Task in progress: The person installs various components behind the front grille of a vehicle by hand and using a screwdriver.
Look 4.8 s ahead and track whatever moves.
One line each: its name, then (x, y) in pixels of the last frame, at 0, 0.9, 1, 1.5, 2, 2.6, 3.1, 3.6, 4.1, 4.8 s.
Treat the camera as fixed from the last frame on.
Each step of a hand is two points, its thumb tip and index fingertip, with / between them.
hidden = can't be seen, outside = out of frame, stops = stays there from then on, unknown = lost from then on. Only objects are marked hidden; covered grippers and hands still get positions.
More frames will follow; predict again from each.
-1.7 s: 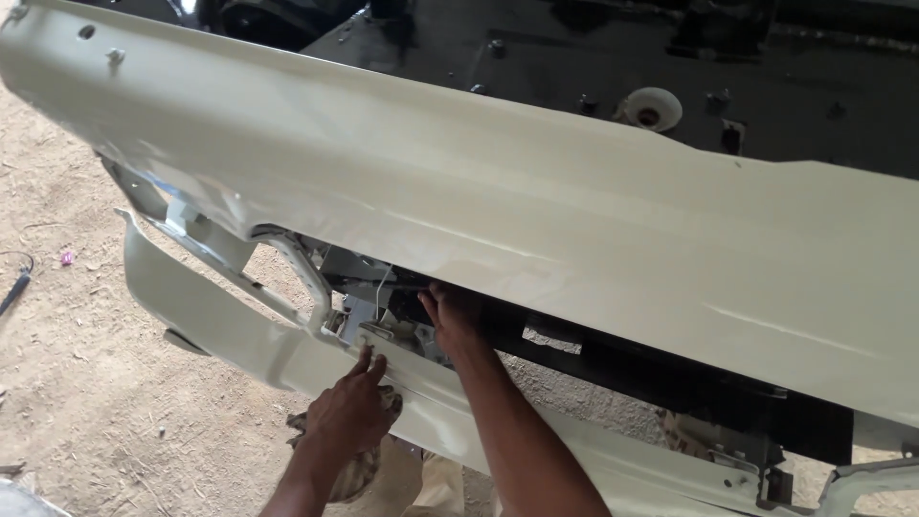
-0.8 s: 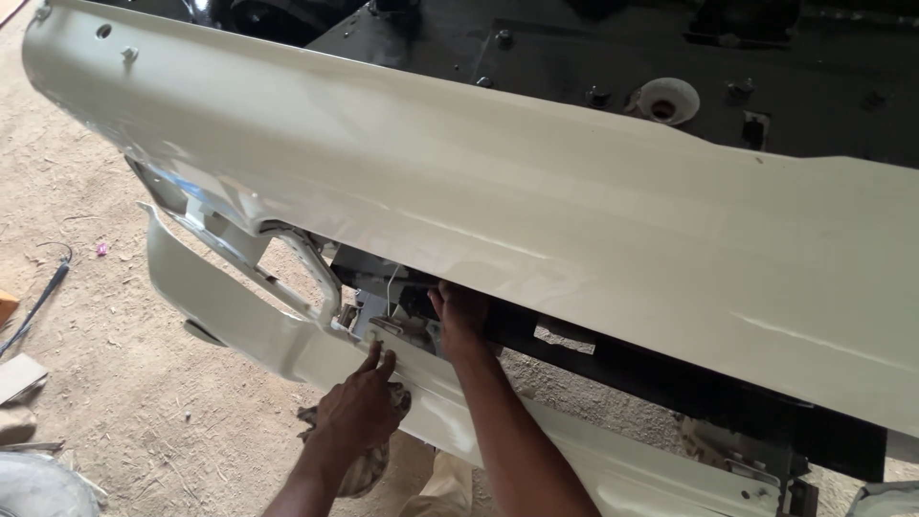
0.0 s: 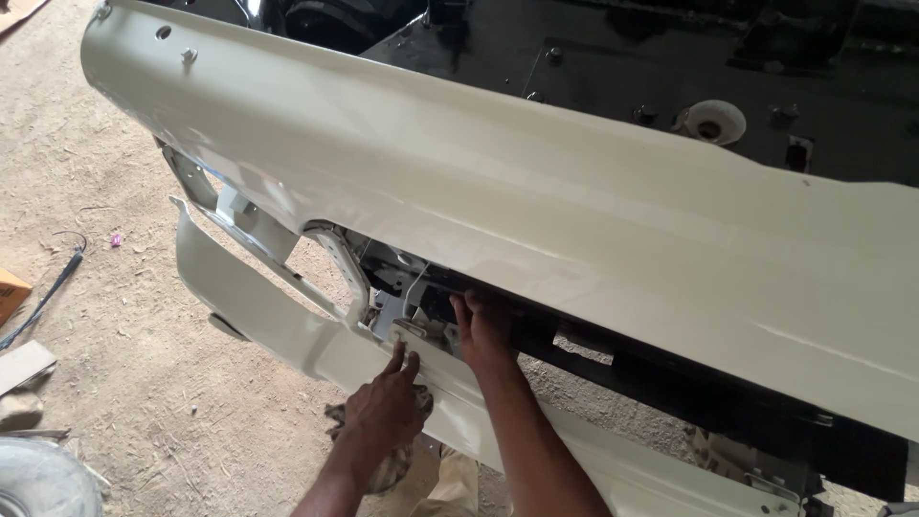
checkered cloth rag: (385, 460) (386, 458) (389, 456) (387, 457) (389, 461) (286, 427) (305, 461) (295, 374) (386, 280) (317, 366)
thin paintbrush: (438, 286) (448, 286) (446, 287) (443, 292) (456, 294) hidden hidden hidden (559, 316) (479, 261)
left hand: (411, 409)/(412, 350) (412, 413)/(413, 350) (414, 408)/(412, 349) (413, 409)/(412, 351) (405, 408)/(409, 352) (292, 409)/(294, 415) (303, 449)/(302, 442) (301, 357)/(313, 323) (411, 255)/(421, 238) (331, 335)/(325, 299)
right hand: (469, 292)/(473, 288) (476, 294)/(481, 290) (469, 292)/(473, 285) (463, 293)/(473, 288) (481, 298)/(495, 292) (652, 330)/(653, 330) (615, 282)/(619, 292) (595, 303)/(604, 302) (563, 318)/(570, 316) (468, 261)/(475, 262)

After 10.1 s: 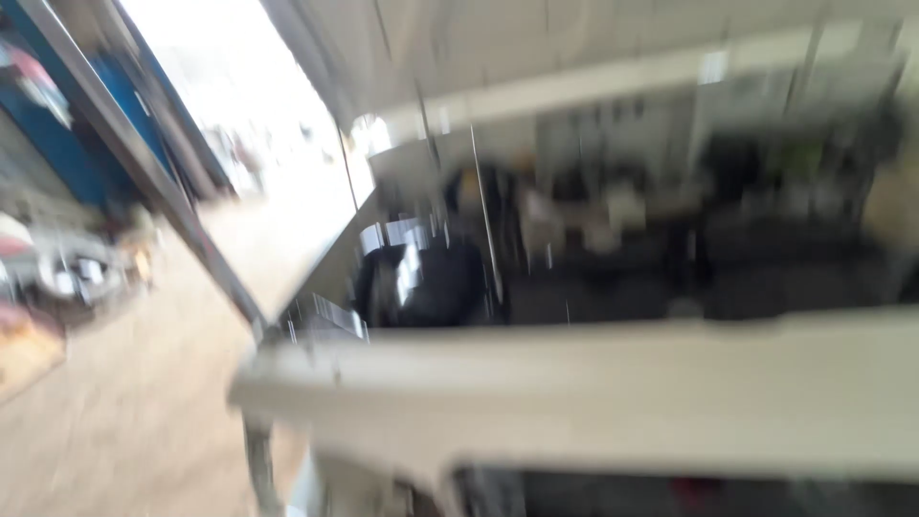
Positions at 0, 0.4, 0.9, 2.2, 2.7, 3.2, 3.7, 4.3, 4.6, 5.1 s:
thin paintbrush: hidden hidden (484, 495) (475, 506) (471, 497) (468, 479) (481, 496) (700, 425) (677, 444) (643, 471)
left hand: (393, 391)/(410, 387) (400, 475)/(418, 476) (423, 488)/(432, 474) (423, 489)/(436, 472) (421, 488)/(435, 466) (419, 490)/(421, 471) (418, 491)/(424, 472) outside/(455, 515) outside outside/(441, 516)
right hand: (490, 422)/(494, 408) (490, 460)/(495, 453) (484, 501)/(489, 495) (475, 514)/(477, 498) (470, 509)/(473, 494) (467, 492)/(471, 478) (484, 512)/(487, 502) (695, 428)/(705, 433) (688, 424)/(689, 422) (691, 483)/(694, 481)

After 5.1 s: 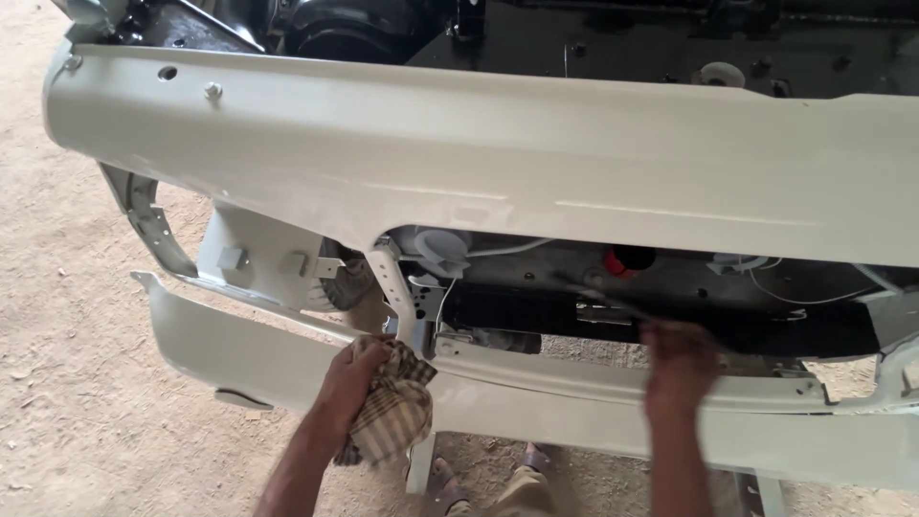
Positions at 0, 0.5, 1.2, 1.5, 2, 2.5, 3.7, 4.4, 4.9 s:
checkered cloth rag: (391, 405) (392, 413) (385, 417) (387, 420) (394, 418) (412, 399) (417, 392) (417, 394) hidden
thin paintbrush: (627, 309) (498, 297) (492, 296) (486, 292) (493, 304) (497, 310) (498, 306) (484, 307) hidden
left hand: (382, 348)/(398, 342) (385, 357)/(398, 358) (376, 363)/(391, 366) (381, 365)/(396, 363) (386, 363)/(400, 363) (407, 342)/(410, 323) (418, 340)/(420, 318) (412, 336)/(415, 315) (323, 211)/(334, 204)
right hand: (678, 329)/(682, 326) (510, 293)/(515, 294) (499, 290)/(505, 296) (490, 285)/(498, 290) (496, 297)/(500, 301) (502, 306)/(503, 305) (512, 304)/(508, 306) (490, 303)/(492, 304) unknown

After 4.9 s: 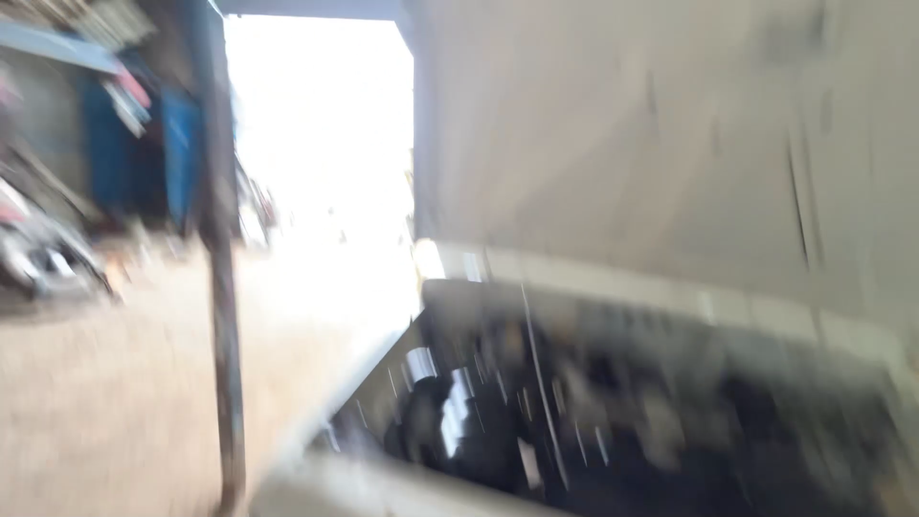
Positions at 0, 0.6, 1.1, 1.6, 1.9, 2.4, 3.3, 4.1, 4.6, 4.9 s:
left hand: (438, 458)/(439, 453) (461, 409)/(447, 390) outside outside outside outside outside outside outside outside

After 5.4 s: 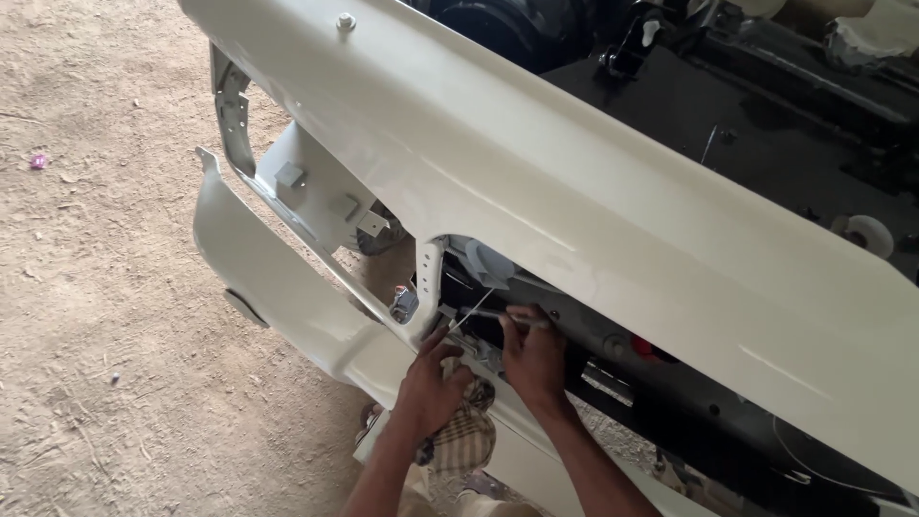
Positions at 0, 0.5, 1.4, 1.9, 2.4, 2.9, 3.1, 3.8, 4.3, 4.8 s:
checkered cloth rag: (462, 432) (464, 434) (461, 435) (464, 431) (424, 439) (423, 429) (431, 422) (430, 420) (421, 426) (417, 426)
thin paintbrush: (503, 314) (510, 308) (506, 326) (543, 339) (538, 363) (528, 343) (522, 321) (512, 337) (534, 374) (523, 354)
thin white horn wire: (472, 310) (472, 309) (471, 307) (474, 302) (463, 316) (479, 325) (485, 314) (487, 324) (484, 332) (484, 333)
left hand: (465, 373)/(458, 354) (469, 373)/(461, 356) (468, 374)/(461, 355) (473, 375)/(461, 351) (462, 391)/(445, 338) (466, 394)/(448, 366) (472, 388)/(450, 363) (473, 385)/(456, 368) (468, 393)/(452, 363) (466, 397)/(454, 360)
right hand: (503, 318)/(509, 313) (517, 311)/(520, 305) (508, 328)/(514, 322) (550, 342)/(550, 337) (554, 378)/(559, 374) (544, 352)/(548, 350) (540, 331)/(538, 324) (530, 352)/(533, 351) (546, 378)/(540, 379) (533, 362)/(534, 361)

